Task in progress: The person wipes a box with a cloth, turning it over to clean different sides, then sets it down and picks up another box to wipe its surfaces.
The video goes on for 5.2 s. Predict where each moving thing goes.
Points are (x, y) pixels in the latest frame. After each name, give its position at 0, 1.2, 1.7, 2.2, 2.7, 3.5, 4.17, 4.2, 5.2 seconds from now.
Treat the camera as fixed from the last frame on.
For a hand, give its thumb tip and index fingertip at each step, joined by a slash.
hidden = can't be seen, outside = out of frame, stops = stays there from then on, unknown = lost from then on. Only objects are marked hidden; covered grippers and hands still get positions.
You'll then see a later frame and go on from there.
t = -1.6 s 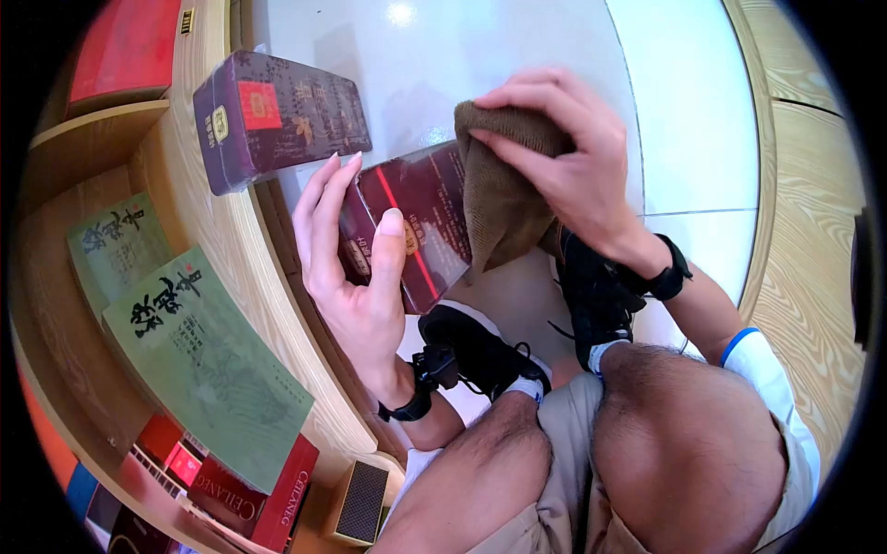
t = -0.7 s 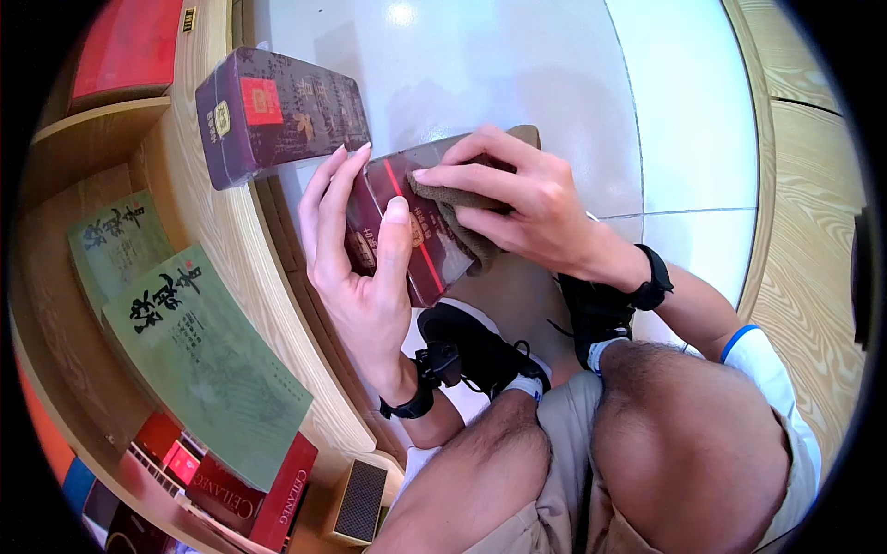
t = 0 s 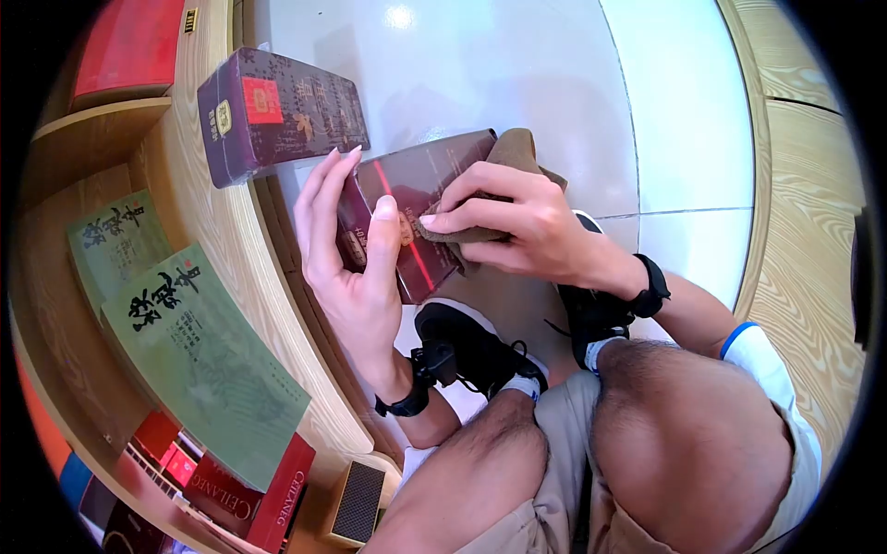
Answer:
maroon box with red stripe: (419, 208) (419, 209) (423, 203) (418, 208) (421, 203) (422, 204) (422, 206) (421, 206) (392, 222)
brown cloth: (502, 187) (516, 192) (510, 207) (483, 202) (504, 194) (519, 187) (525, 184) (525, 184) (499, 214)
left hand: (386, 196)/(353, 151) (378, 198)/(346, 155) (389, 196)/(349, 152) (399, 191)/(359, 145) (391, 193)/(355, 149) (391, 196)/(354, 151) (373, 202)/(339, 160) (372, 205)/(337, 163) (340, 228)/(306, 188)
right hand: (463, 238)/(438, 218) (482, 291)/(461, 275) (497, 229)/(467, 211) (471, 199)/(435, 175) (471, 245)/(440, 227) (485, 286)/(456, 271) (505, 273)/(477, 258) (504, 271)/(476, 256) (477, 228)/(456, 204)

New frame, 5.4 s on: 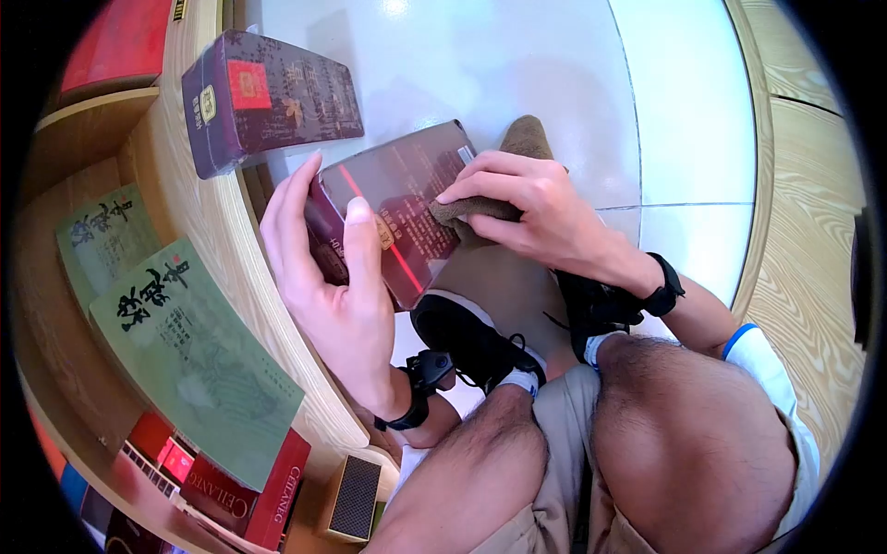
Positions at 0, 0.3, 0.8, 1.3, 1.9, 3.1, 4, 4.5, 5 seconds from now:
maroon box with red stripe: (392, 208) (403, 206) (408, 215) (393, 210) (395, 210) (389, 215) (384, 225) stops
brown cloth: (499, 205) (500, 204) (462, 187) (480, 185) (507, 167) (467, 206) (452, 209) (458, 199) (464, 195)
left hand: (355, 201)/(313, 159) (373, 189)/(329, 144) (376, 189)/(333, 146) (358, 196)/(325, 160) (349, 199)/(318, 164) stops
right hand: (474, 215)/(453, 192) (477, 210)/(457, 187) (445, 180)/(421, 157) (450, 220)/(421, 201) (469, 253)/(440, 236) (449, 206)/(430, 181) (412, 190)/(400, 169) (398, 161)/(392, 137) (390, 133)/(389, 107)

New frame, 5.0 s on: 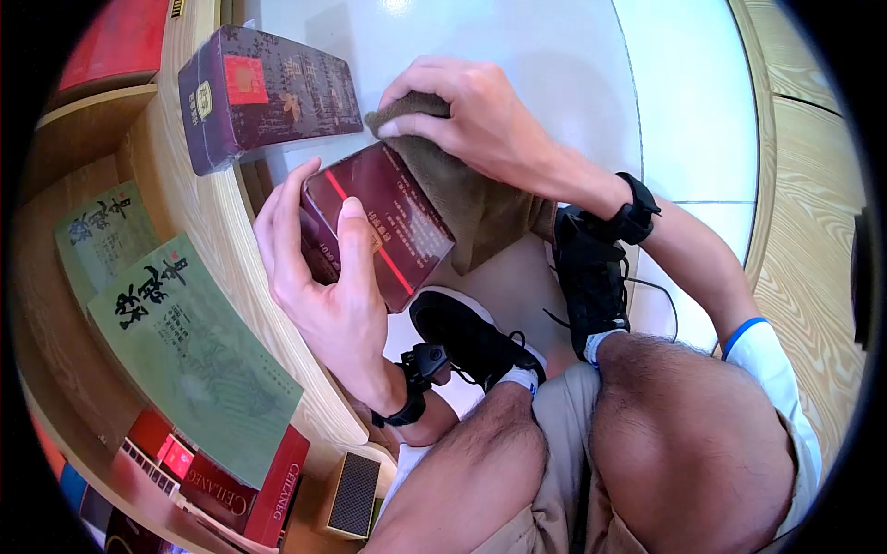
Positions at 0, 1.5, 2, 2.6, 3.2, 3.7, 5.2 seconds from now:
brown cloth: (464, 191) (450, 200) (452, 191) (474, 175) (466, 201) (466, 195) (474, 169)
right hand: (389, 127)/(388, 101) (394, 184)/(387, 151) (385, 153)/(383, 121) (417, 143)/(414, 112) (431, 201)/(416, 183) (420, 182)/(407, 158) (408, 105)/(406, 82)

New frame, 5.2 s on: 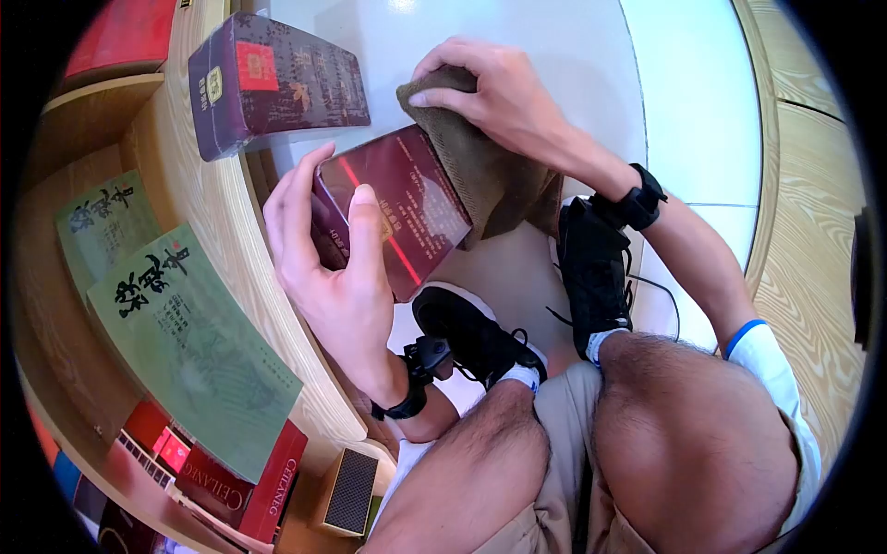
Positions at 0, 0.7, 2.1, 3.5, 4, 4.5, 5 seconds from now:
brown cloth: (482, 163) (539, 96) (495, 142) (517, 154) (525, 160) (531, 165) (522, 158)
right hand: (419, 97)/(417, 75) (558, 30)/outside (458, 169)/(431, 125) (471, 234)/(453, 208) (487, 255)/(467, 231) (508, 268)/(489, 253) (495, 140)/(490, 112)

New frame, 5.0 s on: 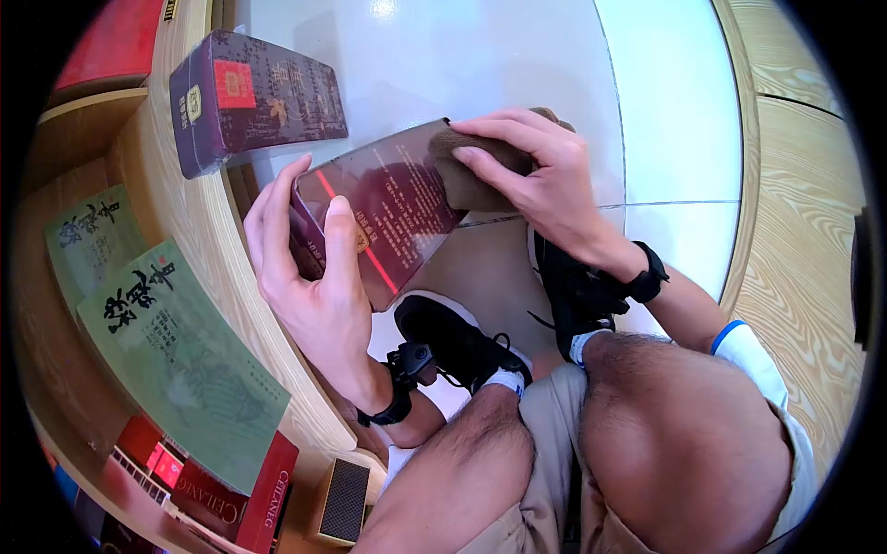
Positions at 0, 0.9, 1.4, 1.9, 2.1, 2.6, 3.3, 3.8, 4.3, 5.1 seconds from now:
brown cloth: (493, 166) (507, 147) (511, 151) (511, 155) (511, 156) (510, 162) (496, 172) (485, 174) (477, 177) (515, 137)
right hand: (467, 149)/(461, 122) (432, 189)/(413, 162) (441, 200)/(426, 178) (458, 213)/(444, 195) (462, 224)/(446, 206) (470, 240)/(447, 225) (470, 189)/(459, 163) (435, 195)/(425, 177) (424, 170)/(420, 152) (424, 164)/(433, 123)

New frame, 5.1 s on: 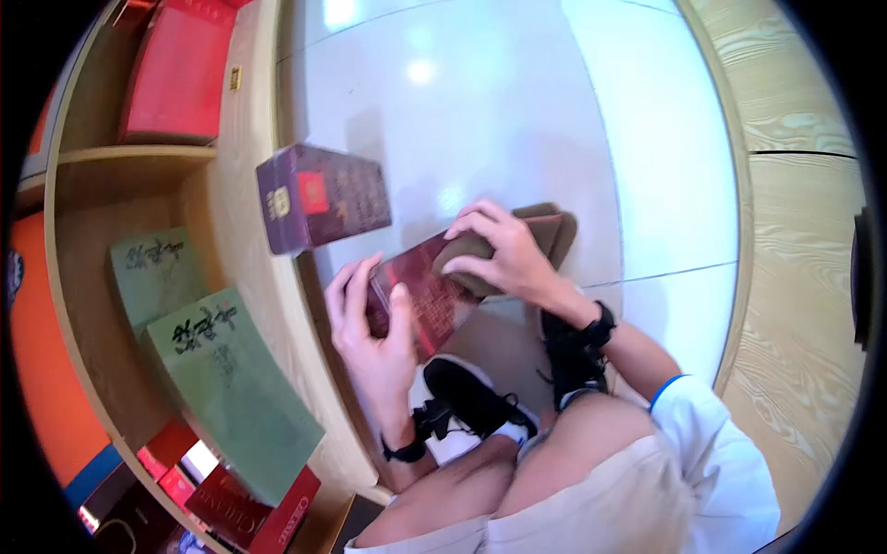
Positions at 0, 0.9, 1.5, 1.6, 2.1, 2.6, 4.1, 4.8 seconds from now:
brown cloth: (516, 242) (527, 238) stops
right hand: (448, 262)/(456, 231) (454, 268)/(452, 252) (457, 271)/(445, 256) (457, 271)/(446, 257) (453, 262)/(443, 250) (448, 243)/(442, 231) (457, 222)/(452, 204) (450, 224)/(444, 207)

